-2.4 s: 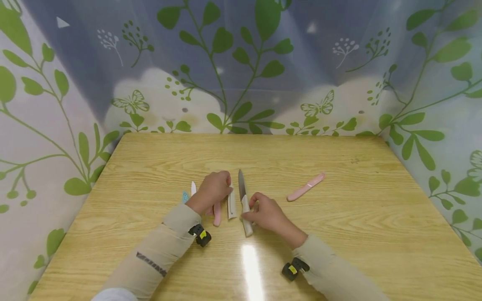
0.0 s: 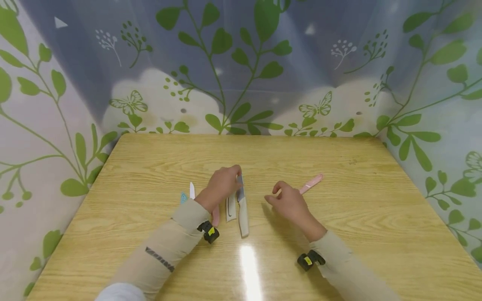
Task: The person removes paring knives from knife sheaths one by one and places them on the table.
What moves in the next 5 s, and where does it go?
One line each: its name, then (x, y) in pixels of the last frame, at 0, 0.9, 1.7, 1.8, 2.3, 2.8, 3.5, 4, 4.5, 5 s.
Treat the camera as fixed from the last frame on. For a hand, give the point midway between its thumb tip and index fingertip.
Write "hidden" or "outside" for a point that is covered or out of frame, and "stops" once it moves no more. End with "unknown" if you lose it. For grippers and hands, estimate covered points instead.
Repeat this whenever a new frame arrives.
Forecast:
pink paring knife with white blade: (304, 189) (304, 189) (295, 194) (295, 194) (301, 190) (297, 191) (286, 188) (281, 188) (279, 185) (277, 183)
pink knife sheath: (315, 181) (315, 181) (318, 177) (318, 177) (312, 178) (300, 177) (282, 170) (276, 166) (272, 163) (266, 162)
left hand: (242, 179) (266, 177) (276, 179) (277, 180) (281, 181) (279, 183) (280, 179) (278, 176) (276, 173) (272, 171)
right hand: (268, 194) (294, 187) (293, 190) (293, 191) (294, 193) (294, 199) (286, 195) (281, 193) (278, 191) (274, 185)

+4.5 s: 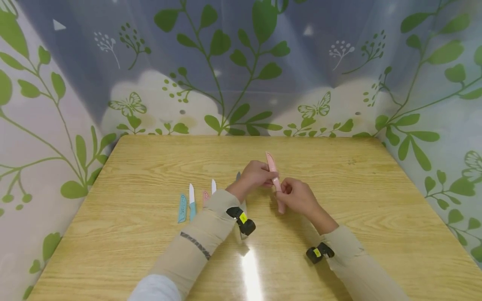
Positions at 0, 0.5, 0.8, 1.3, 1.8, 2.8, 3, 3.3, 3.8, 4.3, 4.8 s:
pink paring knife with white blade: (277, 186) (274, 183) (271, 182) (265, 182) (262, 182) (256, 184) (255, 183) (255, 182) (256, 181) (256, 184) (258, 184)
pink knife sheath: (271, 164) (265, 162) (255, 166) (245, 169) (238, 177) (234, 184) stops
left hand: (275, 174) (271, 172) (265, 173) (256, 173) (248, 177) (238, 183) stops
right hand: (277, 191) (274, 186) (274, 185) (271, 184) (270, 184) (269, 181) (269, 179) (283, 162) (263, 173) (261, 181) (263, 181)

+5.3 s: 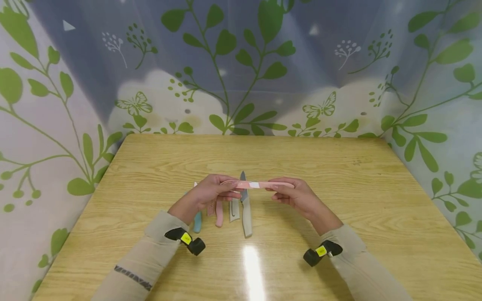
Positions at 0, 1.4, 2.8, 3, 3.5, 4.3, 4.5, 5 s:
pink paring knife with white blade: (264, 185) (270, 186) (275, 185) (276, 184) (279, 175) (273, 172) (274, 173) (273, 177)
pink knife sheath: (236, 184) (233, 184) (231, 184) (230, 183) stops
left hand: (240, 181) (236, 181) stops
right hand: (270, 182) (274, 183) (280, 181) (283, 179) (283, 177) (270, 179) (270, 181) (269, 185)

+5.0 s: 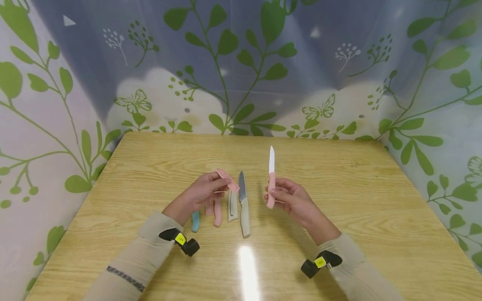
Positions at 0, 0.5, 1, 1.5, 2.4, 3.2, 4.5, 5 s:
pink paring knife with white blade: (272, 177) (272, 179) (271, 180) (274, 180) (277, 189) (270, 199) stops
pink knife sheath: (227, 181) (226, 177) (238, 182) (248, 185) (262, 196) (260, 200) (262, 206) (263, 206)
left hand: (233, 179) (233, 174) (239, 179) (247, 181) (261, 193) (259, 194) stops
right hand: (268, 185) (268, 186) (269, 188) (272, 188) (276, 195) (270, 204) stops

